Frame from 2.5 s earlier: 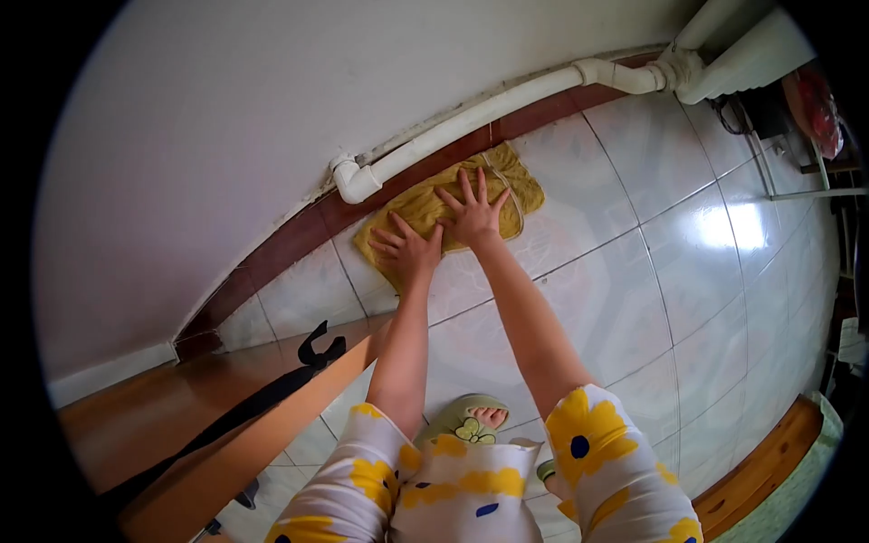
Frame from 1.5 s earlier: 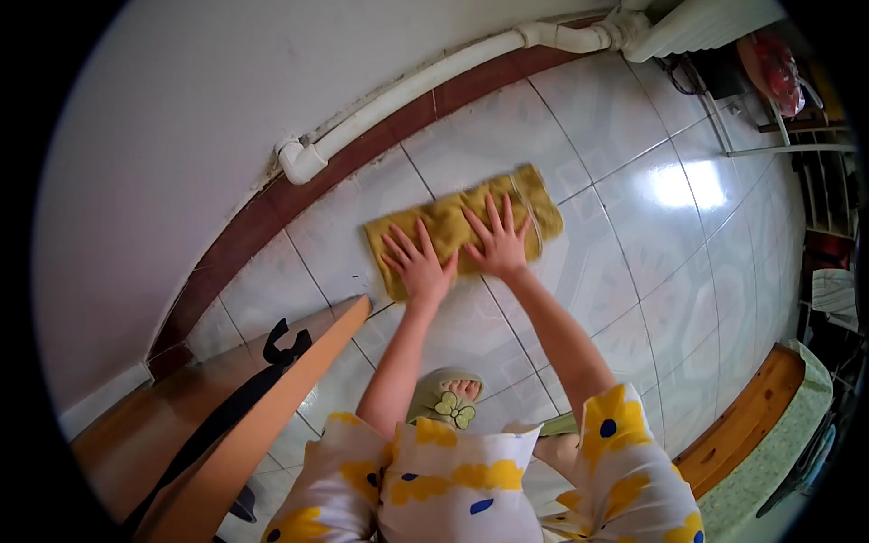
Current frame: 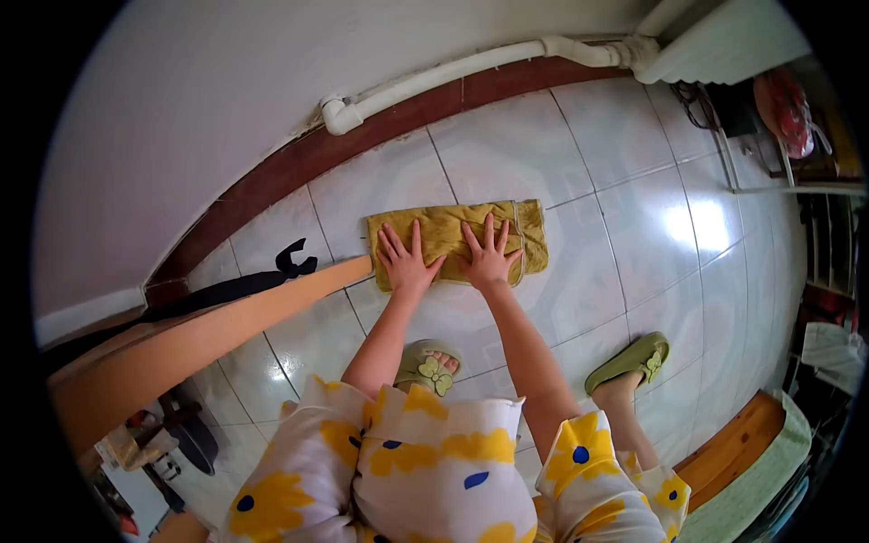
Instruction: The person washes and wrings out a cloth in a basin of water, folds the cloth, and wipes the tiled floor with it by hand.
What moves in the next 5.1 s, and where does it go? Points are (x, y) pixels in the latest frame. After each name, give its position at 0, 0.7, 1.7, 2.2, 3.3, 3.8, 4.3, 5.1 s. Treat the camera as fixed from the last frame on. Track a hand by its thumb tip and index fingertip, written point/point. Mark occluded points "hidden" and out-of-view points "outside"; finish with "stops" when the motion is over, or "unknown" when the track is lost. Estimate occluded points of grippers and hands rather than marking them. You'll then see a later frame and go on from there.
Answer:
yellow cloth: (456, 242) (454, 237) (452, 235) (406, 181) (437, 239) (410, 196) (406, 181) (438, 206)
wooden door: (190, 346) (190, 346) (190, 346) (190, 346) (190, 346) (219, 228) (209, 216) (211, 215)
left hand: (444, 257)/(414, 220) (435, 258)/(412, 220) (433, 250)/(397, 230) (400, 193)/(354, 203) (424, 259)/(379, 246) (396, 215)/(353, 201) (392, 202)/(352, 179) (422, 228)/(393, 202)
right hand: (460, 260)/(466, 225) (474, 258)/(463, 222) (461, 274)/(461, 233) (413, 205)/(406, 170) (443, 270)/(436, 230) (409, 214)/(404, 177) unknown

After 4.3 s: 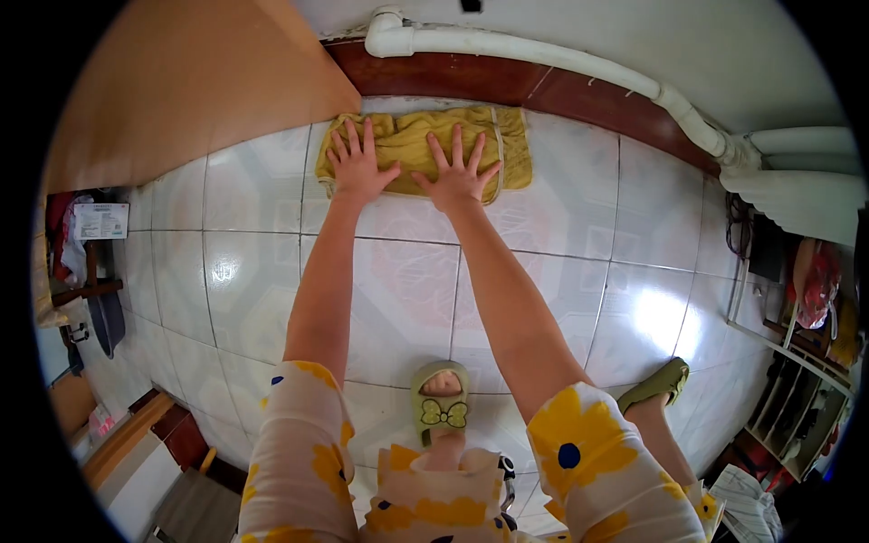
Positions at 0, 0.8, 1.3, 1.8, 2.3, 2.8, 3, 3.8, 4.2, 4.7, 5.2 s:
yellow cloth: (424, 149) (444, 194) (479, 271) (519, 147) (527, 220) (531, 293) (555, 245) (589, 158) (578, 216) (550, 328) (561, 304)
left hand: (396, 165)/(366, 118) (415, 210)/(397, 165) (459, 285)/(444, 247) (502, 160)/(481, 120) (504, 243)/(494, 200) unknown

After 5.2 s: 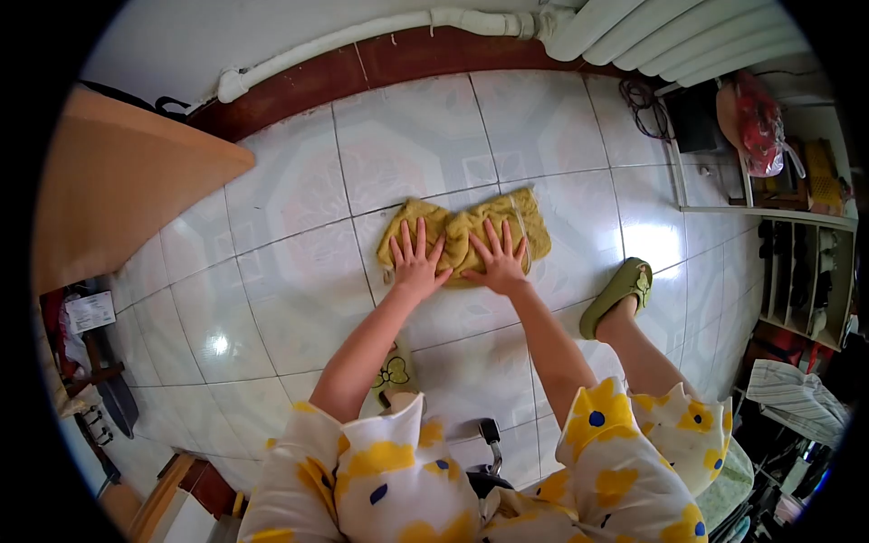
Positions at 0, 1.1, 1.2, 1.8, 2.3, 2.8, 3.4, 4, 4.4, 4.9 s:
yellow cloth: (462, 238) (482, 112) (480, 108) (490, 108) (561, 187) (561, 137) (555, 101) (588, 193) (582, 121) (586, 122)
right hand: (463, 276)/(472, 233) (490, 136)/(489, 101) (490, 128)/(487, 94) unknown

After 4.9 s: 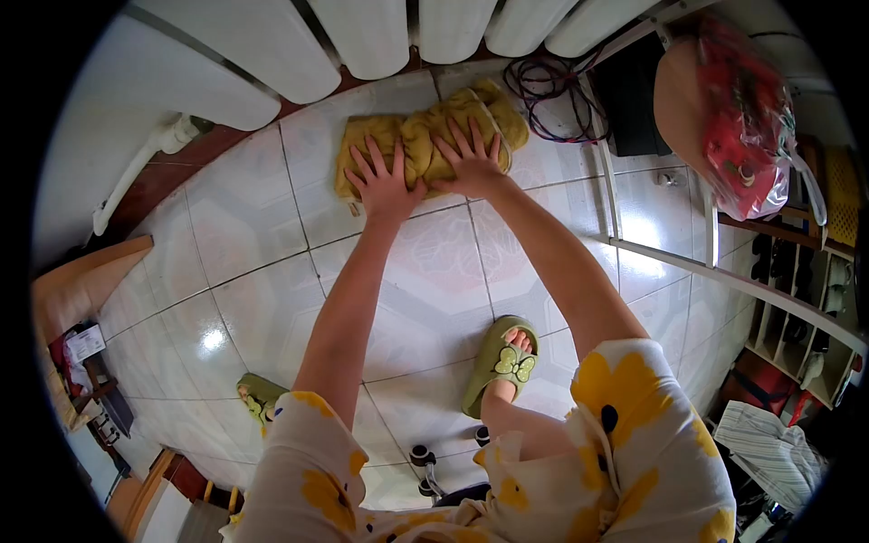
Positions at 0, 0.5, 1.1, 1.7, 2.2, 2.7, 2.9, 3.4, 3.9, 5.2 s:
yellow cloth: (428, 143) (382, 247) (370, 250) (396, 331) (422, 310) (438, 237) (426, 312) (469, 348) (531, 218) (499, 335)
left hand: (419, 183)/(398, 140) (380, 286)/(352, 250) (376, 287)/(350, 249) (384, 360)/(371, 325) (405, 337)/(399, 297) (413, 256)/(414, 212) (403, 333)/(406, 293) (444, 359)/(456, 325) (505, 236)/(510, 195) (469, 346)/(493, 315)
right hand: (434, 187)/(433, 135) (386, 291)/(379, 241) unknown

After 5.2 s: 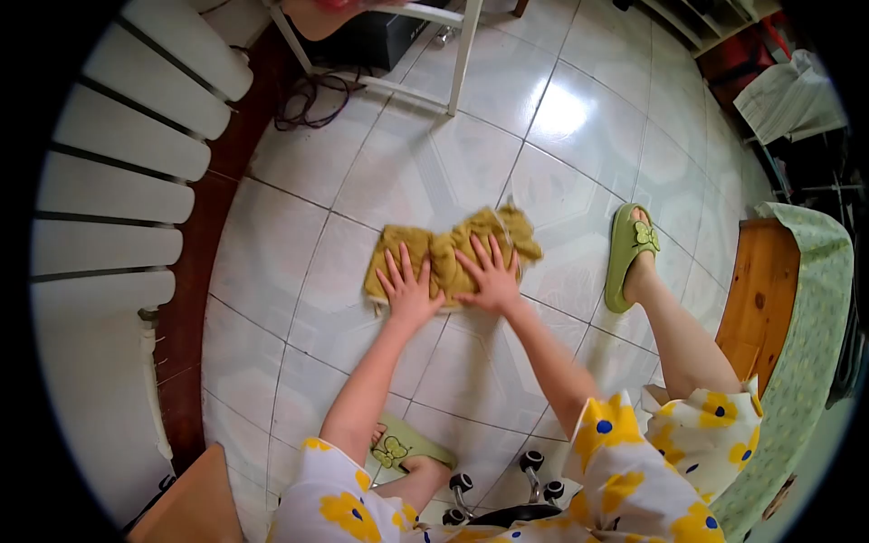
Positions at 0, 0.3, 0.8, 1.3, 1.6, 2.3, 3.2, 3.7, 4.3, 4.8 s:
yellow cloth: (449, 262) (446, 161) (441, 145) (453, 184) (488, 210) (482, 201) (541, 174) (585, 146) (483, 56) (451, 43)
small clear bottle: (444, 35) (444, 35) (444, 35) (444, 35) (444, 35) (444, 35) (444, 35) (444, 35) (444, 35) (431, 22)
left hand: (441, 294)/(427, 254) (439, 187)/(423, 153) (441, 170)/(423, 139) (461, 216)/(433, 188) (507, 238)/(474, 221) (498, 229)/(466, 207) (554, 203)/(521, 169) (601, 170)/(570, 160) (496, 67)/(465, 61) unknown
right hand: (458, 299)/(458, 252) (453, 192)/(454, 149) (447, 174)/(453, 134) (470, 219)/(460, 175) (515, 221)/(491, 202) (502, 211)/(481, 187) (573, 199)/(553, 187) (609, 151)/(587, 132) (500, 61)/(478, 39) (469, 47)/(449, 29)

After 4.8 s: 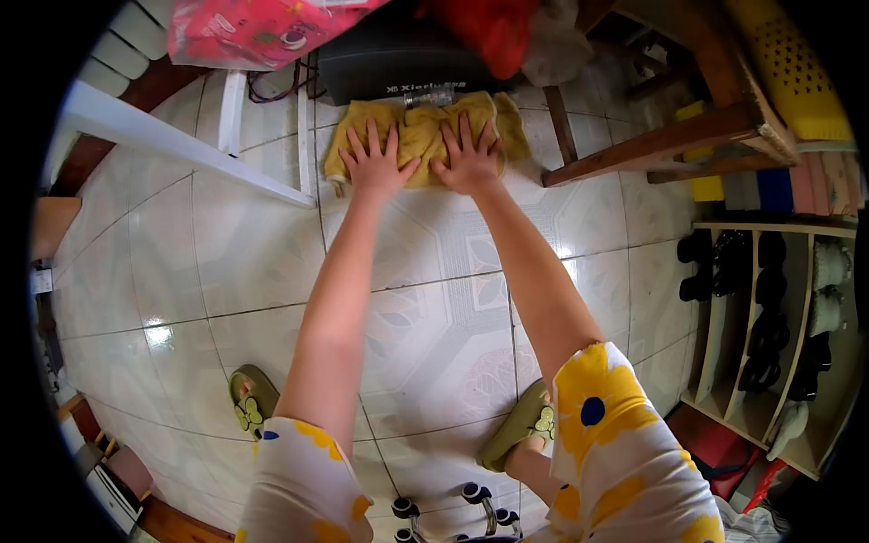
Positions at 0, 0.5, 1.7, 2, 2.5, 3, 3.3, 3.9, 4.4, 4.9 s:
yellow cloth: (422, 140) (422, 252) (433, 254) (439, 252) (444, 132) (428, 267) (428, 255) (415, 135) (428, 238) (446, 295)
right hand: (431, 163)/(445, 123) (438, 285)/(442, 240) (442, 287)/(456, 246) (447, 271)/(462, 229) (455, 134)/(470, 105) (439, 287)/(450, 245) (436, 278)/(450, 235) (418, 143)/(435, 110) (436, 266)/(446, 222) (449, 326)/(454, 284)

